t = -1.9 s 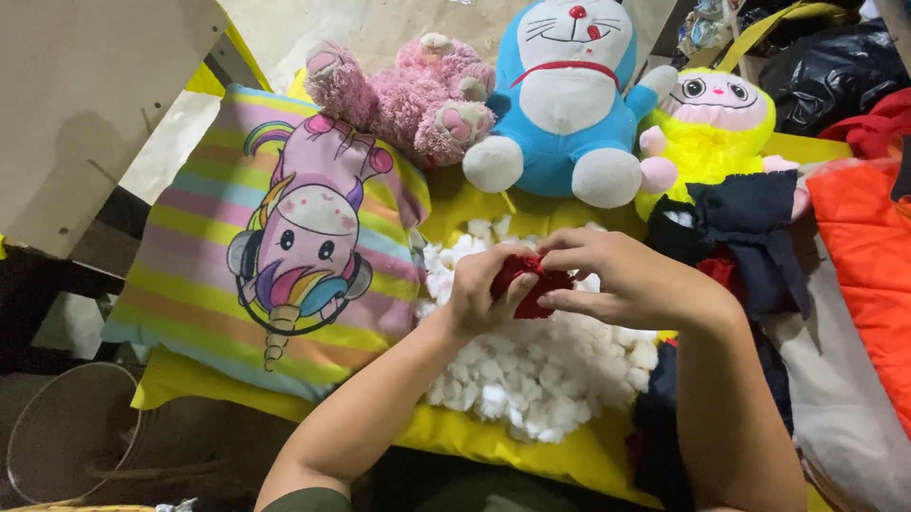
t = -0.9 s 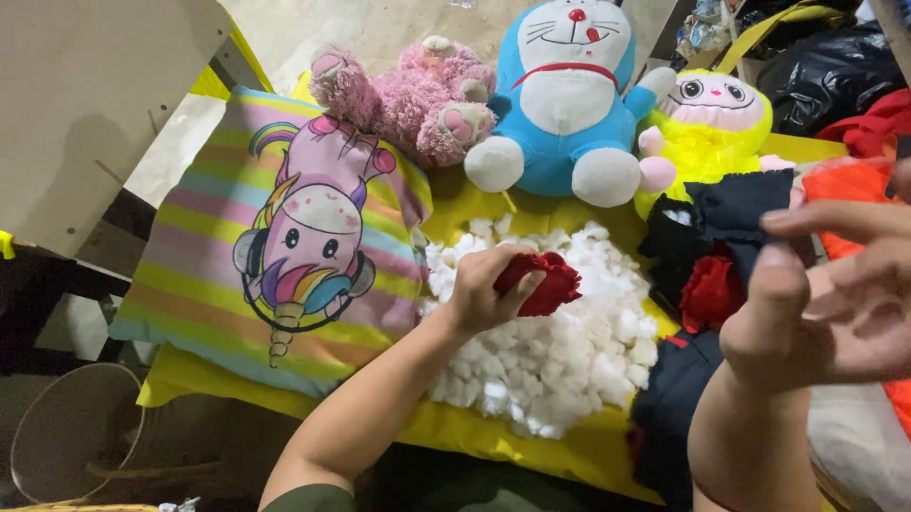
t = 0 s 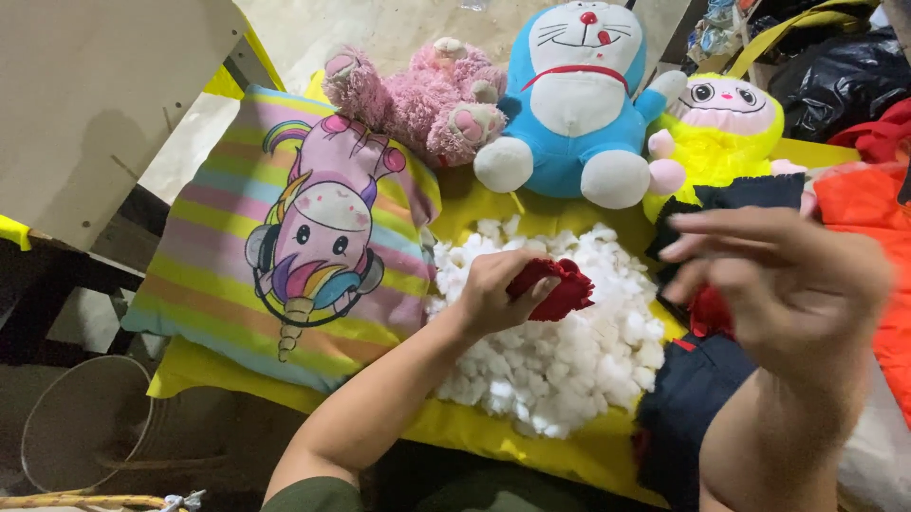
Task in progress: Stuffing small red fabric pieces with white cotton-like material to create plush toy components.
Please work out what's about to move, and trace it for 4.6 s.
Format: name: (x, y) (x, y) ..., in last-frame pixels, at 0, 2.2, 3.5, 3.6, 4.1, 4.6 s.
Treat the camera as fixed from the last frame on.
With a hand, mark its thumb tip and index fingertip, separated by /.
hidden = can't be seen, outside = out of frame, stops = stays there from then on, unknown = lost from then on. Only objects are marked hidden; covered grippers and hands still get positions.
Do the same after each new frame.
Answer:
small red fabric pouch: (552, 289) (542, 269) (673, 294) (680, 288) (688, 283) (696, 285)
left hand: (552, 278)/(548, 263) (540, 256)/(536, 240) (458, 238)/(444, 235) (506, 213)/(477, 208) (566, 398)/(567, 365) (550, 257)/(569, 243)
right hand: (720, 267)/(693, 225) (668, 146)/(692, 103) (724, 302)/(715, 281) (731, 300)/(723, 279) (739, 292)/(733, 271) (737, 291)/(740, 278)

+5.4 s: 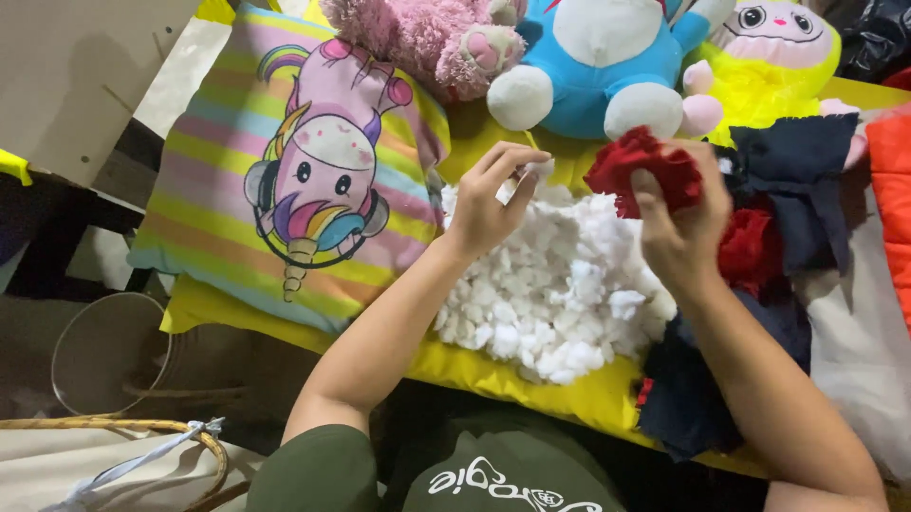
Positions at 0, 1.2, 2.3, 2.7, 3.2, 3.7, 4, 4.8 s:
small red fabric pouch: (643, 172) (545, 183) (557, 183) (557, 180) (547, 164) (547, 156) (537, 161) (623, 159)
small white cotton tuft: (539, 168) (518, 159) (541, 165) (540, 164) (527, 157) (528, 164) (522, 153) (527, 155)
left hand: (534, 172)/(552, 155) (512, 158)/(517, 159) (532, 169)/(542, 170) (529, 168)/(543, 165) (520, 160)/(529, 167) (523, 167)/(524, 171) (514, 162)/(522, 153) (524, 173)/(529, 154)
right hand: (638, 173)/(648, 159) (516, 192)/(530, 165) (532, 184)/(537, 162) (528, 185)/(541, 158) (560, 160)/(581, 158) (533, 173)/(531, 183) (530, 165)/(531, 183) (644, 140)/(653, 135)

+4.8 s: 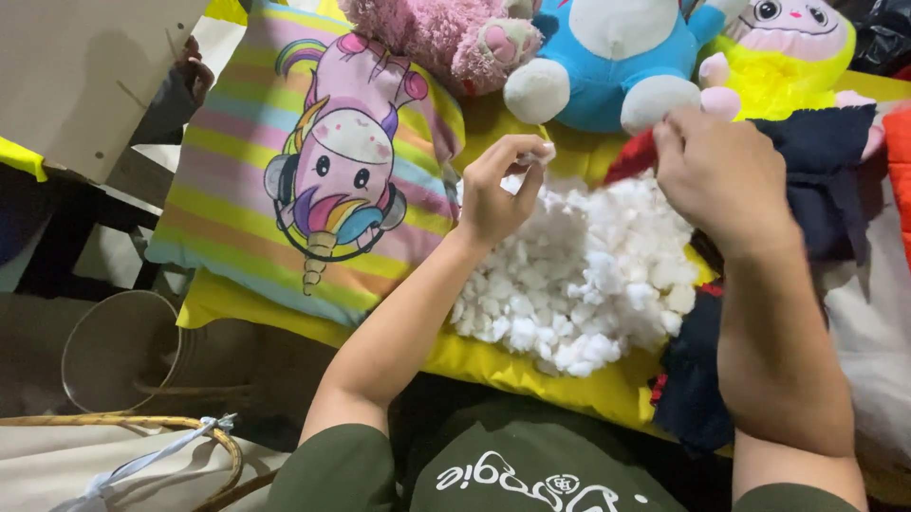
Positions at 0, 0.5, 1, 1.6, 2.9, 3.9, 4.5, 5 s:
small red fabric pouch: (636, 156) (583, 164) (586, 182) (603, 173) (584, 164) (592, 159) stops
small white cotton tuft: (542, 152) (549, 156) (559, 186) (557, 171) (580, 190) (586, 179) (575, 180) (586, 180)
left hand: (538, 170)/(544, 151) (545, 163)/(555, 153) (567, 189)/(583, 172) (567, 171)/(565, 164) (571, 182)/(572, 179) (573, 191)/(577, 168) (567, 187)/(569, 171) (571, 189)/(578, 174)
right hand: (658, 138)/(666, 133) (592, 155)/(594, 165) (584, 181)/(579, 182) (624, 165)/(622, 164) (586, 188)/(588, 188) (595, 177)/(606, 158) (584, 186)/(582, 182) (596, 182)/(592, 176)

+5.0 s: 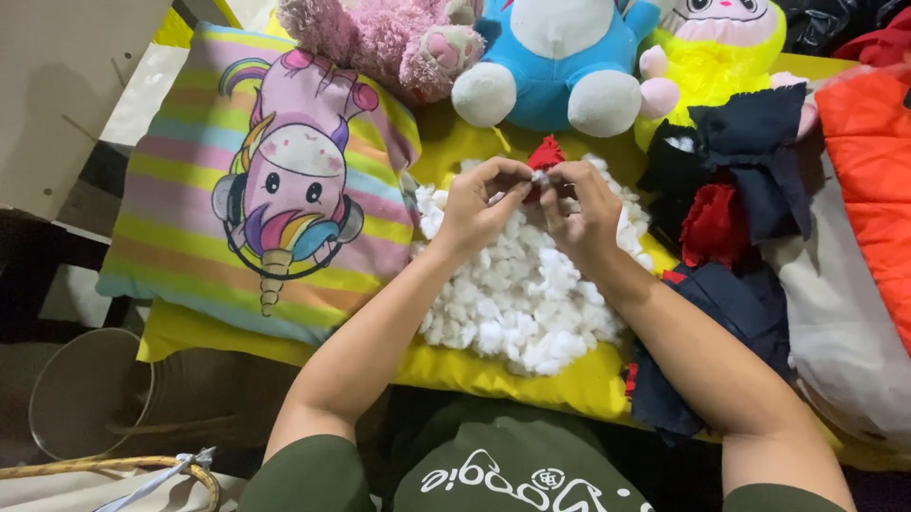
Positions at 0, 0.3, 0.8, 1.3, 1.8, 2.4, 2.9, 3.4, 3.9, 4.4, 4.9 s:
small red fabric pouch: (544, 162) (540, 157) (549, 161) (543, 165) (544, 172) (540, 169) (535, 160) (533, 159) (547, 166) (532, 174) (486, 140)
left hand: (528, 188)/(532, 172) (523, 180)/(528, 168) (529, 181)/(530, 172) (528, 185)/(526, 172) (526, 182)/(529, 171) (524, 180)/(524, 175) (521, 178)/(523, 173) (522, 177)/(525, 178) (544, 194)/(530, 129) (545, 198)/(557, 155) (485, 162)/(495, 126)
right hand: (547, 179)/(544, 174) (537, 184)/(532, 177) (562, 167)/(558, 162) (542, 177)/(540, 169) (543, 179)/(540, 173) (539, 184)/(531, 182) (539, 176)/(541, 174) (529, 192)/(527, 187) (559, 164)/(565, 176) (570, 180)/(564, 166) (575, 219)/(547, 144)

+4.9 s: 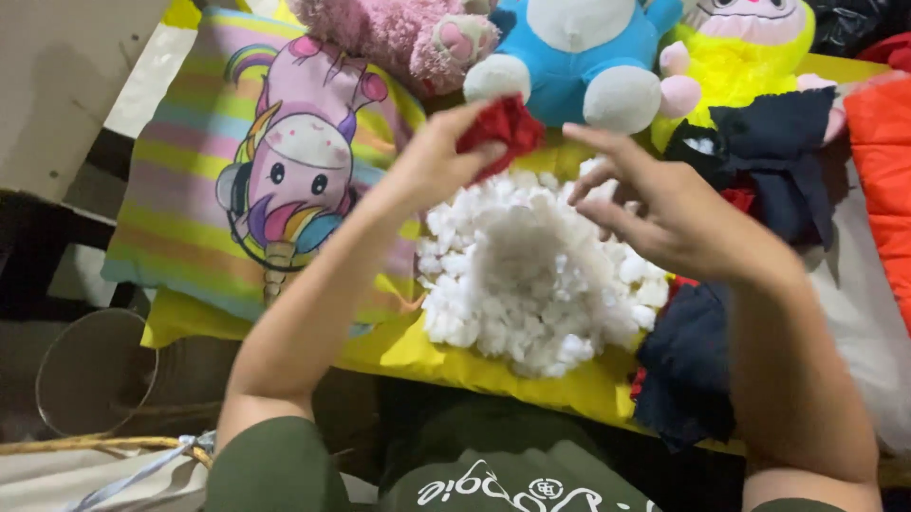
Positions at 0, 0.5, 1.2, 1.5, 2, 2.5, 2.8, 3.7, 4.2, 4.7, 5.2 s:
small red fabric pouch: (500, 132) (435, 119) (446, 120) (582, 172) (597, 202) (595, 212) (591, 215) stops
small white cotton tuft: hidden hidden (554, 156) (639, 195) (654, 211) (641, 206) (642, 208) (632, 224) (632, 216) (620, 218) hidden
left hand: (497, 156)/(510, 118) (431, 123)/(437, 96) (465, 134)/(457, 101) (599, 200)/(597, 159) (614, 220)/(604, 201) (605, 231)/(610, 208) (601, 229)/(606, 211) (596, 235)/(616, 210) (596, 234)/(617, 214) (596, 240)/(620, 213) (603, 233)/(620, 204)
right hand: (589, 219)/(564, 139) (466, 187)/(457, 160) (564, 182)/(560, 165) (631, 210)/(637, 217) (644, 212)/(665, 193) (650, 206)/(638, 196) (643, 203)/(641, 198) (621, 222)/(618, 215) (624, 217)/(629, 214) (619, 224)/(610, 216) (625, 222)/(609, 214)

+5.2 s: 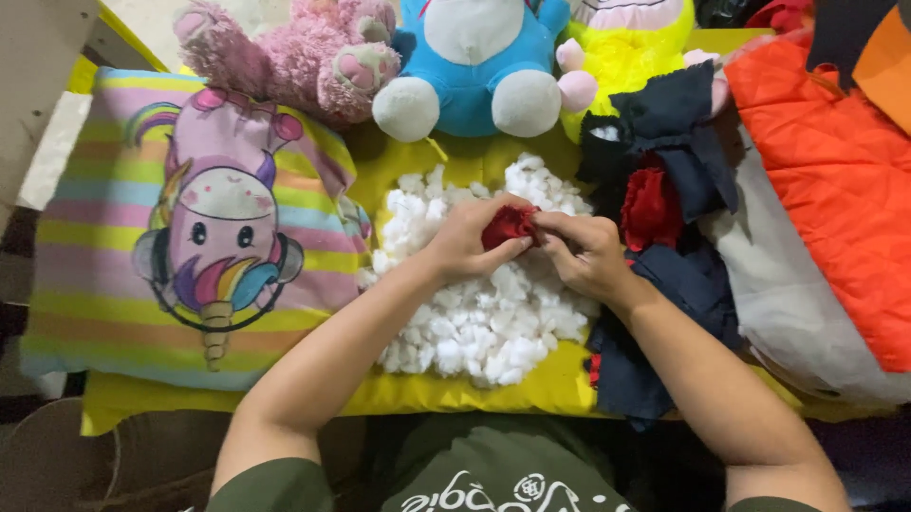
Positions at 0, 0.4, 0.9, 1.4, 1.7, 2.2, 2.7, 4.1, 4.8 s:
small red fabric pouch: (510, 228) (512, 226) (510, 228) (509, 220) (430, 178) (473, 229) (469, 217) (488, 239) (489, 239)
small white cotton tuft: hidden hidden hidden hidden hidden hidden (545, 217) (519, 229) hidden
left hand: (523, 239)/(534, 208) (529, 243)/(534, 210) (525, 245)/(535, 212) (509, 240)/(527, 204) (459, 188)/(443, 151) (490, 231)/(487, 203) (487, 218)/(480, 202) (502, 241)/(504, 221) (502, 246)/(505, 226)
right hand: (541, 225)/(524, 220) (545, 228)/(525, 220) (537, 234)/(525, 231) (535, 241)/(534, 216) (541, 231)/(543, 189) (524, 221)/(546, 206) (536, 218)/(540, 198) (525, 231)/(523, 228) (523, 241)/(513, 222)

